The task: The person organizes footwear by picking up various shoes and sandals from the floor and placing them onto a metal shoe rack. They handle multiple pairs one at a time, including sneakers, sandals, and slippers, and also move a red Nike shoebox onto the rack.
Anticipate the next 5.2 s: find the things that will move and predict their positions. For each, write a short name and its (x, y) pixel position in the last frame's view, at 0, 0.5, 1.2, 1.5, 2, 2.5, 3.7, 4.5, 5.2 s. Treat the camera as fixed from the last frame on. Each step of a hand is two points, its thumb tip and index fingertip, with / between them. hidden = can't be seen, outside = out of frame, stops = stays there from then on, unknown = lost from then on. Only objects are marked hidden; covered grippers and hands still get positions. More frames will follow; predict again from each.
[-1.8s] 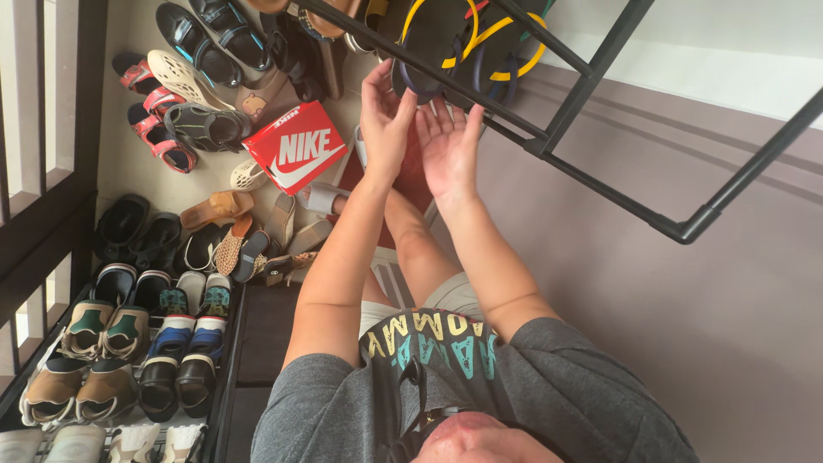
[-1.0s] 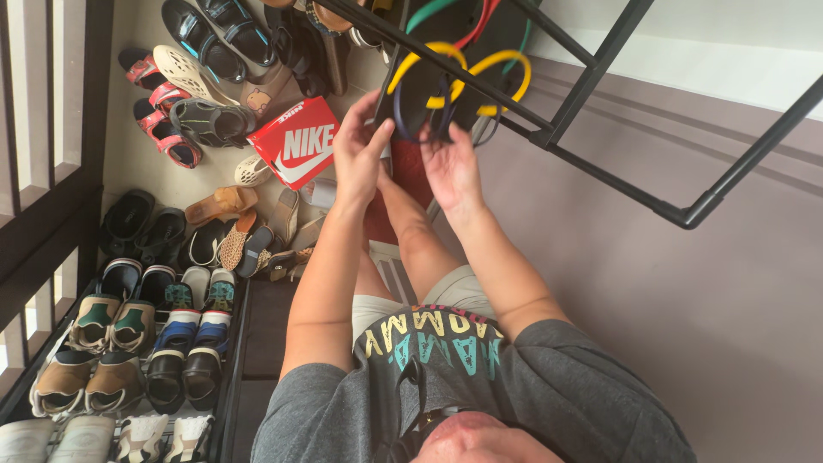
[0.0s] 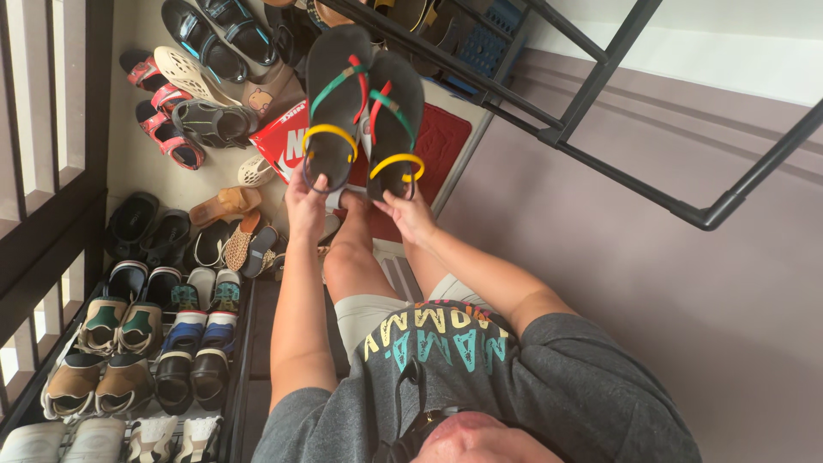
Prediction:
black sandal with colorful straps: (336, 109) (378, 62) (410, 15) (416, 10) (403, 8) (403, 8) (403, 8) hidden hidden
black sandal with colorful straps: (395, 126) (438, 74) (460, 26) stops
red Nike shoebox: (288, 144) (288, 144) (288, 144) (288, 144) (288, 144) (288, 144) (269, 191) (426, 34) (443, 49)
left hand: (325, 178)/(312, 156) (354, 122)/(344, 98) (389, 50)/(379, 25) (394, 41)/(380, 12) (394, 61)/(360, 30) (262, 157)/(234, 165) (252, 236)/(230, 218) (335, 173)/(314, 117) (419, 153)/(234, 121)
right hand: (388, 193)/(392, 171) (406, 128)/(417, 110) (429, 62)/(438, 53) (436, 55)/(444, 46) (442, 74)/(437, 74) (377, 138)/(370, 137) (384, 169)/(376, 170) (563, 129)/(548, 50) (548, 109)/(542, 52)

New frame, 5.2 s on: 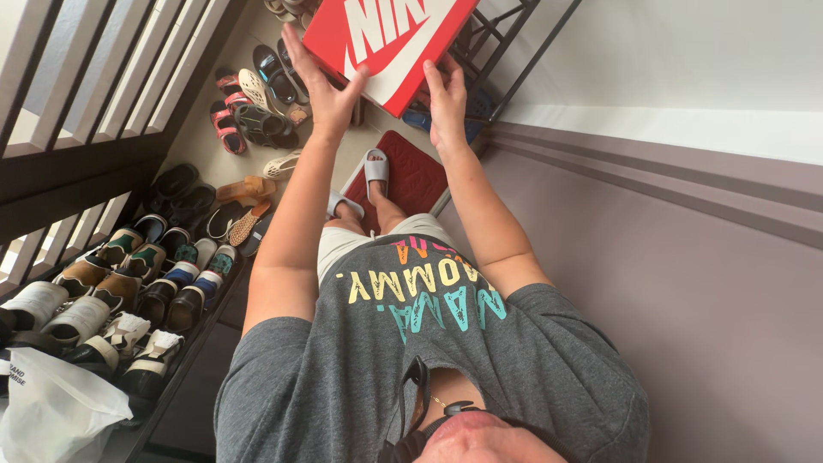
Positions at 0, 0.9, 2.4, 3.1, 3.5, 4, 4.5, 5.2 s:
red Nike shoebox: (390, 36) (366, 61) (336, 98) (333, 116) (371, 93) (414, 75) stops
left hand: (368, 73)/(288, 30) (253, 9)/(267, 10) (324, 145)/(303, 127) (289, 180)/(288, 173) (294, 177)/(297, 172) (304, 183)/(309, 181) (309, 185)/(315, 184) (313, 185)/(319, 183)
right hand: (431, 64)/(438, 49) (413, 117)/(410, 108) (359, 155)/(363, 132) (370, 172)/(373, 152) (402, 132)/(405, 119) (435, 93)/(433, 89) (452, 94)/(446, 87) (453, 83)/(445, 84)

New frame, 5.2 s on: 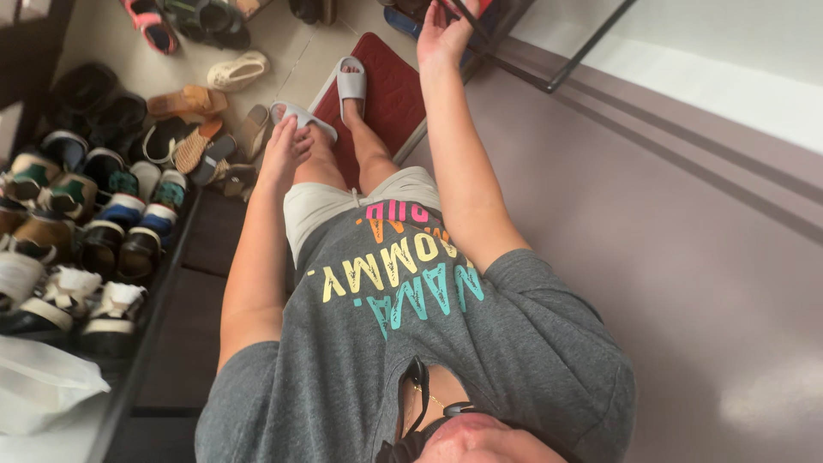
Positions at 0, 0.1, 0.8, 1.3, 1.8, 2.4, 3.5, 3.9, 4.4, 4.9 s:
red Nike shoebox: (465, 10) outside stops
cream foam clog: (238, 71) (238, 71) (238, 71) (238, 71) (238, 71) (238, 71) (242, 76) (240, 79) (248, 95) (305, 18)
cream foam clog: hidden hidden hidden hidden hidden hidden (227, 21) (229, 18) (333, 72) (371, 56)
left hand: (291, 123)/(295, 116) (292, 120)/(296, 113) (383, 101)/(371, 56) (341, 103)/(375, 85) (286, 118)/(275, 102) (270, 93)/(265, 90) (282, 77)/(277, 68) (278, 90)/(272, 87) (275, 117)/(247, 97) (297, 102)/(295, 77)
right hand: outside (468, 8)/(450, 12) (367, 39)/(321, 46) (363, 56)/(351, 46) (373, 72)/(374, 64) (284, 26)/(286, 22) (222, 14)/(228, 16) (227, 19)/(217, 6) (330, 102)/(331, 85) (380, 125)/(388, 122)

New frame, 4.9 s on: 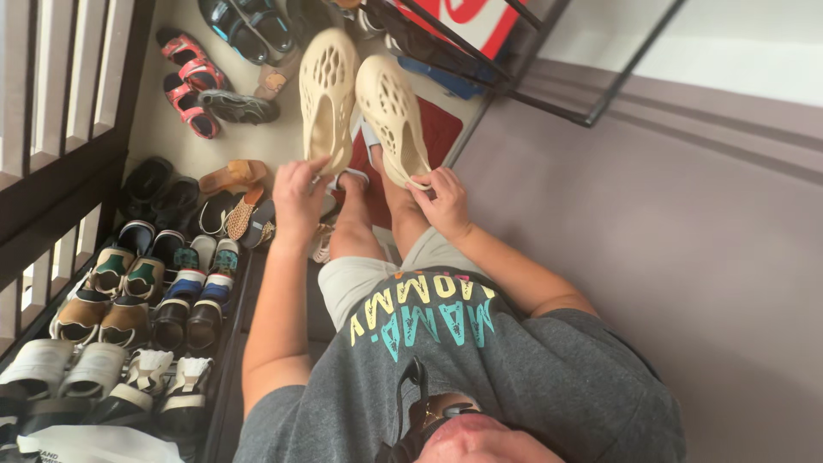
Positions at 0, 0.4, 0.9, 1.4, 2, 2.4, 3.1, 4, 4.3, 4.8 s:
cream foam clog: (327, 100) (381, 59) (394, 43) (400, 31) (398, 24) (397, 21) (397, 16) (400, 21) (396, 17) (375, 8)
cream foam clog: (392, 118) (435, 103) (447, 92) (448, 86) (443, 81) stops
left hand: (330, 177)/(325, 156) (367, 134)/(372, 112) (387, 100)/(401, 78) (391, 71)/(403, 45) (389, 71)/(383, 20) (393, 62)/(385, 5) (396, 36)/outside (412, 33)/outside (411, 28)/outside (383, 5)/outside
right hand: (410, 183)/(418, 179) (430, 169)/(438, 166) (431, 149)/(439, 147) (431, 147)/(443, 144) (430, 153)/(437, 151) (426, 156)/(436, 154) (423, 155)/(430, 149) (424, 153)/(431, 145) (420, 152)/(425, 144) (418, 153)/(421, 148)

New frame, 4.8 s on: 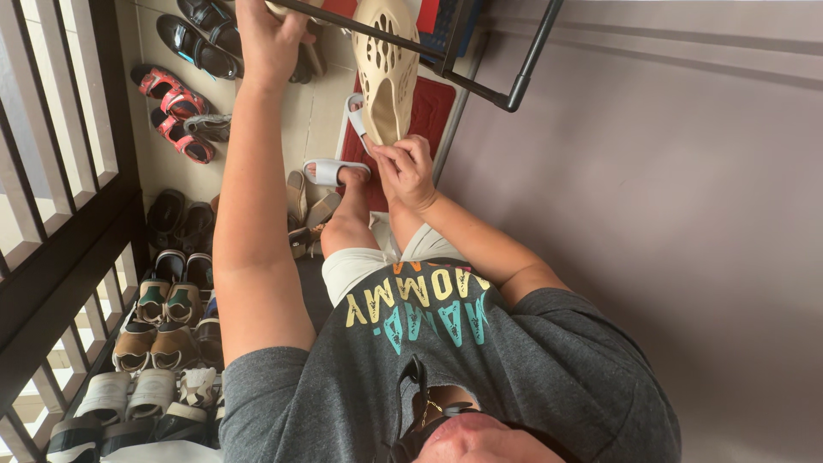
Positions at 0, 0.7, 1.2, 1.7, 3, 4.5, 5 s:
cream foam clog: (293, 8) outside outside outside outside outside outside
cream foam clog: (387, 67) (387, 69) (385, 68) (359, 127) (335, 59) stops
left hand: (302, 2)/outside outside outside outside outside outside outside
right hand: (380, 152)/(379, 148) (377, 154)/(372, 152) (374, 153)/(369, 151) (377, 181)/(370, 179) (404, 15)/(365, 35) (399, 22)/(371, 53) (405, 16)/(376, 24)

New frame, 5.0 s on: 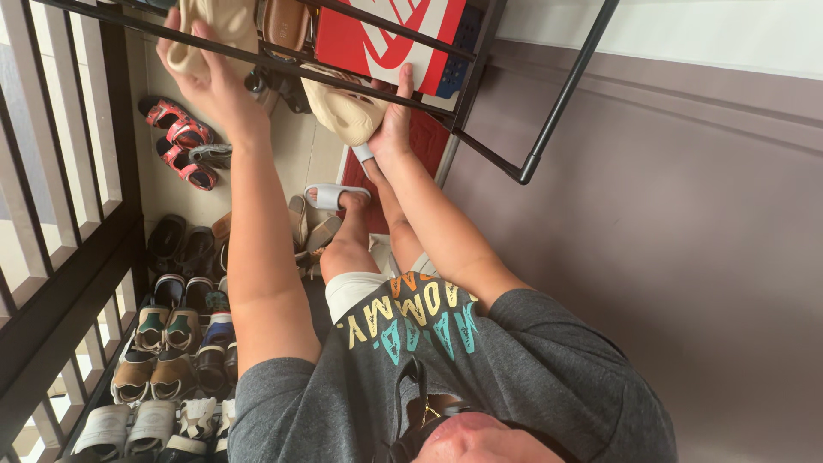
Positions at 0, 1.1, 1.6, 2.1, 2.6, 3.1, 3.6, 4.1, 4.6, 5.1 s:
cream foam clog: (216, 32) (152, 136) (321, 44) (348, 49) (374, 45) (395, 40) (383, 40) (387, 31) (390, 41) (390, 28)
cream foam clog: (343, 105) (358, 219) (441, 57) (436, 65) (448, 52) (457, 23) (444, 20) (451, 1) (456, 7) (442, 30)
left hand: (201, 34)/(178, 17) (158, 248)/(130, 229) (343, 62)/(301, 48) (370, 72)/(338, 48) (391, 59)/(371, 47) (401, 59)/(357, 34) (407, 142)/(374, 118) (382, 165)/(355, 145) (369, 166)/(341, 144) (366, 122)/(322, 101)
right hand: (412, 70)/(383, 75) (400, 297)/(383, 317) (390, 141)/(369, 142) (382, 129)/(414, 95) (398, 108)/(419, 100) (394, 100)/(430, 56) (408, 74)/(404, 21) (393, 64)/(389, 13) (391, 73)/(392, 18) (417, 104)/(455, 34)

